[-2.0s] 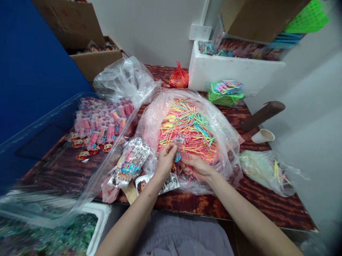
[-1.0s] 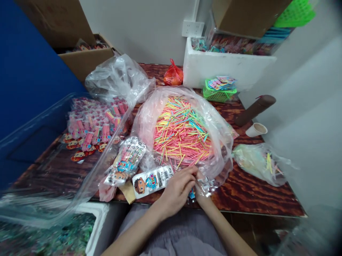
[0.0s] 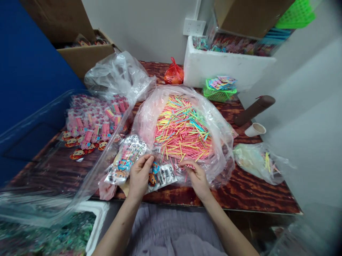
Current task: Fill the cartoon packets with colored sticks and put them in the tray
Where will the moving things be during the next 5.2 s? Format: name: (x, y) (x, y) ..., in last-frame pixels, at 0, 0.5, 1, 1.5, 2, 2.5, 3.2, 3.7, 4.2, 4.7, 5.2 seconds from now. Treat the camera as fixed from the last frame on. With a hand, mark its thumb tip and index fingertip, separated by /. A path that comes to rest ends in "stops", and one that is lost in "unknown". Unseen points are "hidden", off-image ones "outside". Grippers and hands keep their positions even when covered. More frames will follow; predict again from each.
cartoon foil packet: (155, 169) (156, 168) (157, 169) (163, 170) (167, 173) (163, 169) (131, 152) (132, 152) (126, 160) stops
bunch of colored sticks: (189, 167) (184, 163) (182, 163) (192, 143) (179, 150) (165, 158) hidden hidden hidden hidden hidden
bunch of colored sticks: hidden hidden hidden hidden hidden hidden hidden hidden (189, 146) (183, 164) (184, 168)
left hand: (153, 158)/(154, 158) (156, 158)/(159, 156) (156, 160)/(159, 158) (163, 163)/(167, 164) (163, 165)/(168, 165) (159, 163)/(163, 160) (132, 150)/(132, 147) (132, 151)/(126, 142) (159, 153)/(159, 144) (181, 157)/(188, 153) (164, 166)/(167, 160)
right hand: (185, 167)/(180, 166) (181, 163)/(175, 164) (179, 163)/(174, 163) (195, 136)/(192, 137) (180, 144)/(177, 146) (170, 153)/(168, 147) (185, 154)/(182, 153) (183, 151)/(181, 151) (183, 147)/(187, 150) (177, 169)/(180, 169) (187, 169)/(185, 172)

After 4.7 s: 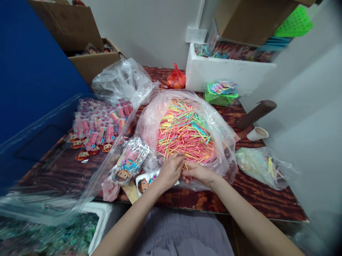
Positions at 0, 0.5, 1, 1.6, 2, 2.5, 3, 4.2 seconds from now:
cartoon foil packet: (151, 182) (151, 182) (151, 182) (163, 180) (161, 180) (153, 178) (151, 177) (157, 177)
bunch of colored sticks: (185, 167) (185, 172) (187, 173) (189, 175) (190, 173) (185, 172) (185, 172) (167, 156)
left hand: (183, 160)/(189, 157) (166, 169)/(169, 163) (191, 181)/(192, 161) (162, 178)/(159, 171) (158, 169)/(157, 175) (150, 165)/(151, 168) (150, 162)/(151, 169) (162, 169)/(165, 165)
right hand: (179, 172)/(182, 173) (189, 173)/(186, 175) (184, 174)/(179, 171) (186, 175)/(182, 178) (187, 173)/(180, 174) (182, 172)/(176, 173) (180, 173)/(175, 174) (167, 160)/(165, 146)

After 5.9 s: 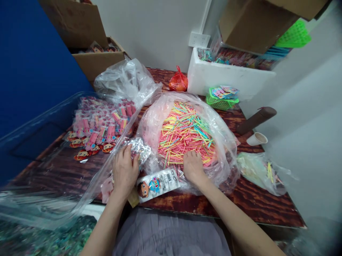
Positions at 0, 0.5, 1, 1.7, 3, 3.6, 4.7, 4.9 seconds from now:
cartoon foil packet: (136, 155) (133, 156) (130, 163) stops
cartoon foil packet: (158, 185) (158, 185) (158, 185) (158, 185) (165, 180) (159, 179) (167, 178) (166, 177)
bunch of colored sticks: hidden (192, 149) (192, 150) hidden (192, 175) (191, 174) (181, 152) (178, 156)
left hand: (138, 154)/(133, 144) (148, 157)/(148, 148) (178, 156)/(181, 150) (194, 164)/(198, 150) (160, 173)/(158, 174) (154, 168)/(156, 168) (165, 170)/(169, 171) (164, 170)/(169, 167)
right hand: (187, 160)/(185, 159) (190, 146)/(191, 150) (193, 149)/(192, 153) (187, 165)/(184, 168) (190, 175)/(186, 176) (186, 173)/(182, 174) (181, 144)/(177, 146) (175, 153)/(171, 157)

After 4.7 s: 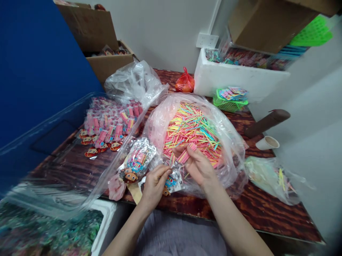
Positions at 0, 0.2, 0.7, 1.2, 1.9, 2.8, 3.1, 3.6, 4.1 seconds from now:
cartoon foil packet: (172, 179) (172, 178) (163, 177) (140, 155) (140, 154) (136, 154) (135, 166) stops
bunch of colored sticks: hidden hidden hidden hidden hidden (196, 150) (196, 147) (190, 159) (191, 171)
left hand: (170, 171)/(175, 172) (169, 171)/(174, 168) (161, 169)/(164, 164) (137, 159)/(139, 158) (137, 155)/(136, 149) (149, 162)/(149, 153) (174, 157)/(174, 149) (190, 151)/(196, 148) (171, 175)/(173, 165)
right hand: (187, 145)/(183, 148) (181, 154)/(177, 158) (169, 169)/(163, 165) (188, 169)/(186, 171) (193, 163)/(190, 164) (197, 151)/(199, 155) (196, 148)/(197, 151) (186, 165)/(181, 163) (191, 171)/(188, 174)

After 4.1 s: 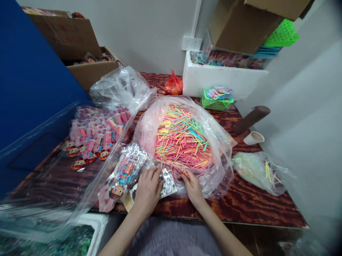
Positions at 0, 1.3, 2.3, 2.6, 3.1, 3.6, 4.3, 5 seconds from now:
cartoon foil packet: (163, 184) (163, 184) (159, 185) (157, 184) (147, 184) (149, 179) (156, 178) (164, 178)
bunch of colored sticks: (182, 174) (193, 160) (189, 178) (188, 174) (186, 170) (185, 167) (187, 157) (189, 149)
left hand: (162, 179)/(164, 170) (189, 173)/(190, 154) (156, 176)/(156, 173) (153, 173)/(155, 171) (144, 165)/(146, 167) (148, 163)/(151, 164) (155, 166)/(158, 166) (163, 168)/(167, 170)
right hand: (182, 174)/(179, 176) (195, 159)/(191, 155) (185, 177)/(179, 175) (183, 173)/(178, 172) (182, 170)/(178, 170) (181, 168)/(177, 167) (184, 157)/(180, 155) (192, 142)/(186, 144)

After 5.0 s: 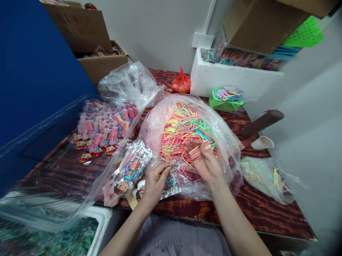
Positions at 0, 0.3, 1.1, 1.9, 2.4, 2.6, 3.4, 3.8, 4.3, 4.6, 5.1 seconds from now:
cartoon foil packet: (170, 178) (171, 180) (148, 191) (135, 162) hidden hidden hidden hidden hidden hidden hidden
bunch of colored sticks: (198, 151) (188, 155) (156, 175) hidden hidden hidden hidden hidden hidden hidden hidden
stack of filled cartoon packets: (131, 169) (131, 169) (131, 169) (138, 164) (140, 163) (142, 163) (138, 165) (138, 164) (139, 155) (142, 153) (145, 154)
cartoon foil packet: hidden hidden hidden (152, 192) (152, 192) (152, 192) (152, 192) (152, 192) (154, 196) (152, 195) (154, 205)
left hand: (170, 167)/(173, 170) (170, 168)/(174, 170) (156, 180)/(158, 179) (139, 168)/(126, 152) (142, 165)/(135, 153) (142, 165)/(134, 154) (138, 168)/(133, 159) (141, 163)/(131, 149) (139, 153)/(133, 144) (142, 161)/(136, 141) (146, 166)/(134, 145)
right hand: (202, 143)/(195, 145) (190, 145)/(182, 149) (163, 174)/(157, 171) (133, 144)/(136, 147) (142, 143)/(139, 145) (152, 153)/(146, 146) (135, 152)/(139, 153) (159, 151)/(148, 145) (135, 164)/(142, 146) (139, 159)/(145, 143) (143, 166)/(150, 142)

